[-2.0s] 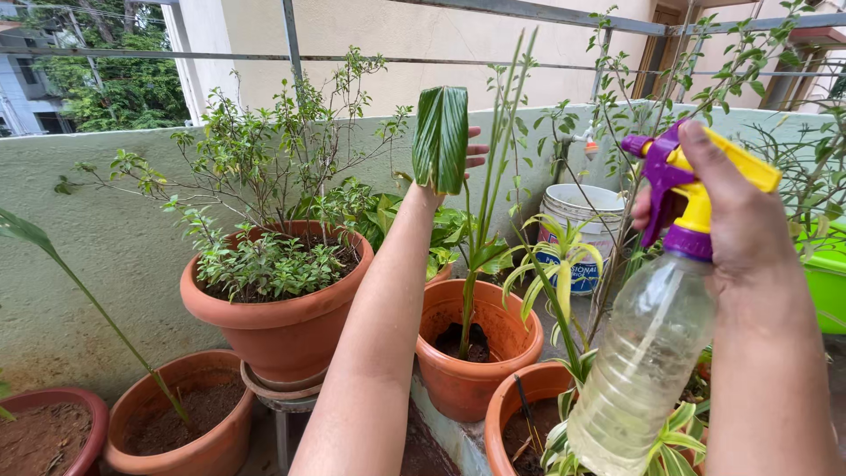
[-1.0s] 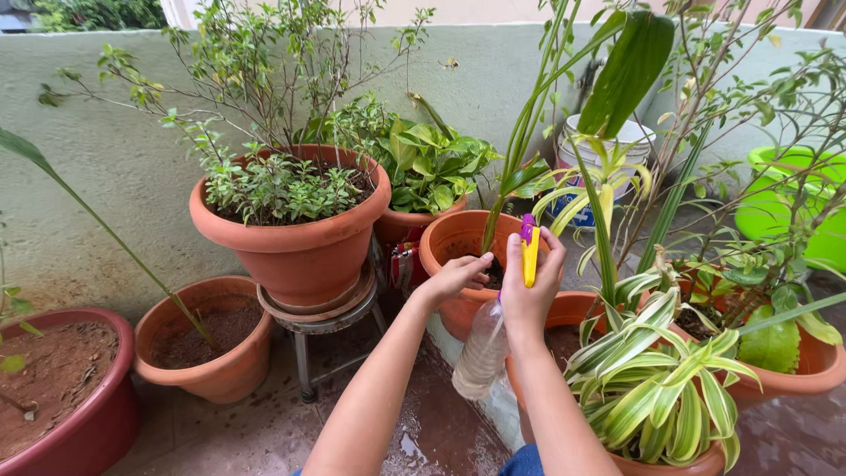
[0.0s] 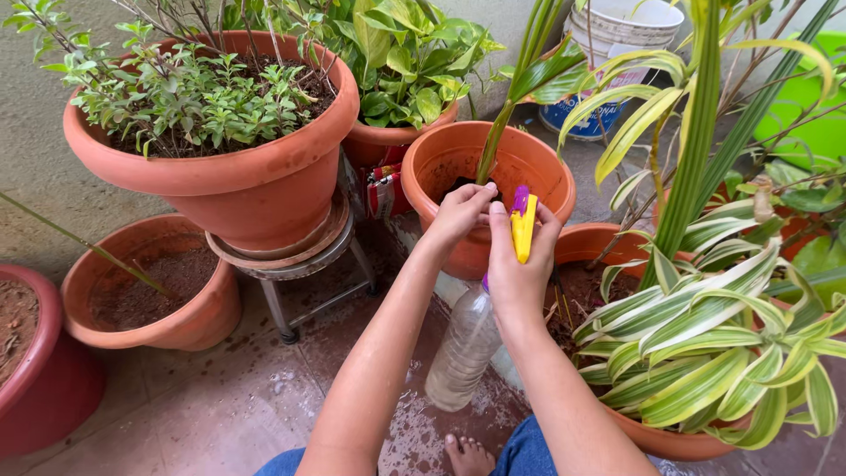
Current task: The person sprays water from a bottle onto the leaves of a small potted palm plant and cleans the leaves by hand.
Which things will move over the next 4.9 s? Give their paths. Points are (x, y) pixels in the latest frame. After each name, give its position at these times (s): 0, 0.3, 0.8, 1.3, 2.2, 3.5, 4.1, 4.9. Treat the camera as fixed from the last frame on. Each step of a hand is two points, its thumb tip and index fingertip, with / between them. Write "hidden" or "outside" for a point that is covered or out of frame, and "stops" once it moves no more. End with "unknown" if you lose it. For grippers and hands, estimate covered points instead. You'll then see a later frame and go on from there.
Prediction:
clear spray bottle with yellow and purple trigger: (478, 311) (489, 305) (495, 318) (499, 316) (514, 308) (492, 276) (471, 252) (422, 260)
left hand: (491, 184)/(496, 195) (494, 190)/(499, 201) (491, 191)/(495, 203) (482, 192)/(484, 200) (496, 221)/(487, 223) (490, 282)/(519, 225) (486, 211)/(493, 184) (470, 176)/(465, 179)
right hand: (502, 210)/(528, 205) (518, 201)/(534, 211) (500, 214)/(525, 220) (516, 208)/(536, 213) (554, 190)/(544, 205) (485, 213)/(533, 189) (501, 203)/(500, 199) (402, 275)/(434, 246)

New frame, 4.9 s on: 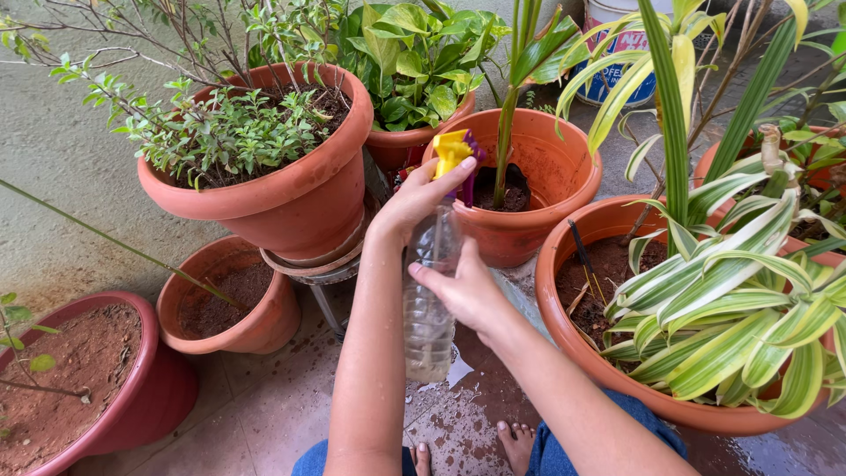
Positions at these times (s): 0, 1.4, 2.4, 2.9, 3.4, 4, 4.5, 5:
clear spray bottle with yellow and purple trigger: (434, 251) (416, 263) (425, 232) (450, 196) (444, 205) (486, 228) (490, 251) (502, 257)
left hand: (467, 163)/(468, 167) (423, 151)/(433, 181) (423, 125)/(434, 130) (460, 110)/(451, 97) (439, 104)/(426, 80) (523, 126)/(496, 142) (480, 120)/(507, 126) (491, 125)/(506, 148)
right hand: (414, 268)/(447, 236) (401, 297)/(447, 248) (414, 283)/(452, 217) (428, 243)/(472, 175) (426, 258)/(467, 185) (476, 218)/(522, 128) (489, 187)/(501, 142) (482, 197)/(501, 158)

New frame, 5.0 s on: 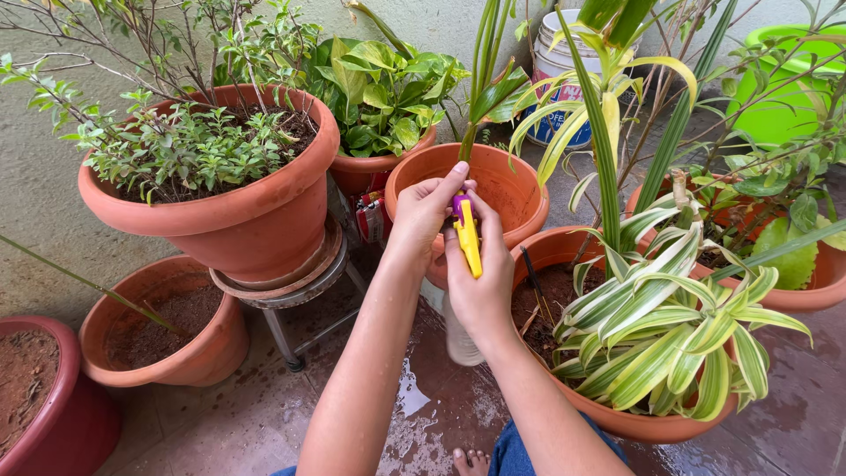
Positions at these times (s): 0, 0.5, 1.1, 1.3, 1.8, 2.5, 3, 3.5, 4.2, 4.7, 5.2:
clear spray bottle with yellow and purple trigger: (465, 284) (462, 326) (461, 311) (457, 317) (463, 316) (462, 314) (471, 294) (468, 328) (480, 283) (494, 288) (471, 291)
left hand: (459, 166)/(471, 186) (482, 185)/(489, 209) (487, 177)/(483, 202) (491, 180)/(481, 209) (485, 186)/(473, 206) (443, 168)/(443, 168) (449, 179)/(430, 169) (464, 215)/(441, 202) (499, 286)/(513, 261) (515, 290)/(524, 282) (491, 303)/(494, 277)
right hand: (450, 229)/(467, 196) (488, 224)/(513, 199) (465, 234)/(516, 186) (469, 231)/(516, 191) (450, 239)/(510, 193) (460, 232)/(495, 205) (489, 227)/(521, 211) (462, 232)/(508, 211) (512, 185)/(523, 182) (499, 199)/(537, 187) (481, 216)/(480, 205)

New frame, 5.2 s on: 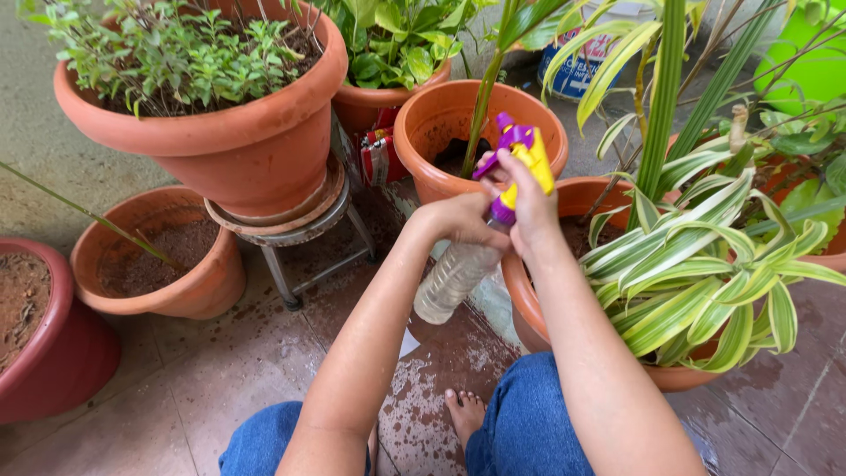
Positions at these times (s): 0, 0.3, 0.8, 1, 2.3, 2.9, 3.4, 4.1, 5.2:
clear spray bottle with yellow and purple trigger: (484, 235) (488, 248) (498, 240) (508, 230) outside outside outside outside outside
left hand: (504, 250)/(507, 223) (512, 256)/(517, 230) (457, 86)/(432, 61) outside outside outside outside outside outside
right hand: (504, 153)/(502, 142) (511, 141)/(497, 153) (549, 137)/(527, 149) (535, 142)/(530, 132) unknown

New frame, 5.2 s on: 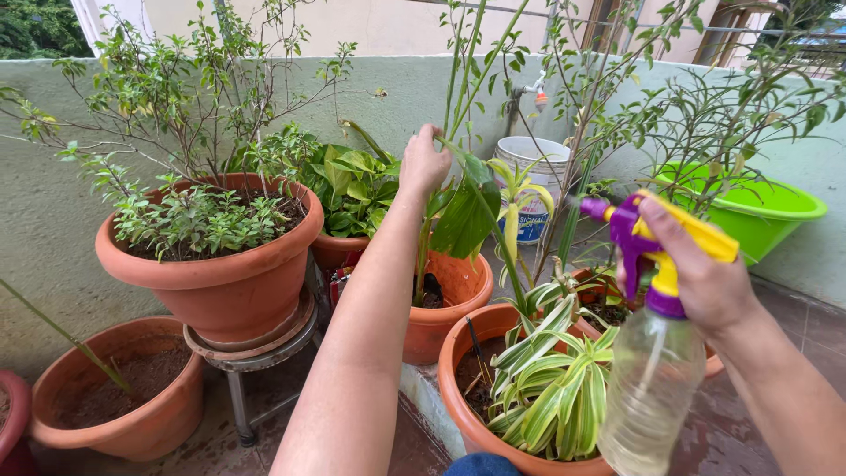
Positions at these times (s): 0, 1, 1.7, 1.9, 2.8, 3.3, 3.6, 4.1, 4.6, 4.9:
clear spray bottle with yellow and purple trigger: (657, 344) (383, 239) (326, 268) (324, 283) (348, 275) (363, 298) (356, 319) (397, 266) (403, 279) (400, 272)
left hand: (448, 149)/(435, 132) (403, 234)/(367, 173) (338, 219)/(343, 220) (351, 234)/(357, 225) (341, 223)/(352, 231) (311, 218)/(362, 196) (348, 229)/(380, 227) (403, 266)/(404, 255) (406, 283)/(422, 273) (404, 282)/(419, 271)
right hand: (653, 210)/(621, 210) (331, 192)/(355, 174) (440, 210)/(459, 203) (431, 204)/(444, 198) (418, 207)/(423, 210) (385, 207)/(383, 193) (351, 242)/(349, 215) (402, 184)/(428, 195) (416, 196)/(412, 176) (367, 215)/(384, 206)

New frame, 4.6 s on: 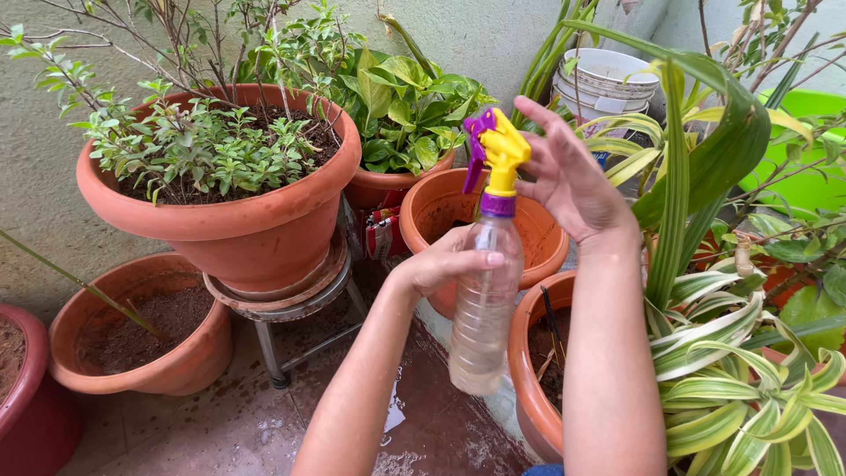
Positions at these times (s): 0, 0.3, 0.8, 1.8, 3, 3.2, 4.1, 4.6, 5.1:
clear spray bottle with yellow and purple trigger: (489, 251) (487, 242) (487, 239) (485, 202) (502, 245) (497, 249) (504, 260) (526, 242) (567, 256)
left hand: (499, 260)/(512, 242) (494, 256)/(505, 237) (503, 259)/(508, 215) (509, 222)/(462, 189) (512, 282)/(500, 218) (509, 287)/(494, 219) (520, 304)/(489, 238) (525, 295)/(517, 215) (568, 329)/(543, 258)
right hand: (557, 135)/(522, 100) (452, 158)/(469, 145) (479, 142)/(491, 136) (452, 128)/(464, 127) (501, 112)/(558, 100) (508, 115)/(565, 99) (520, 115)/(527, 140) (570, 83)/(554, 102) (598, 89)/(582, 100)

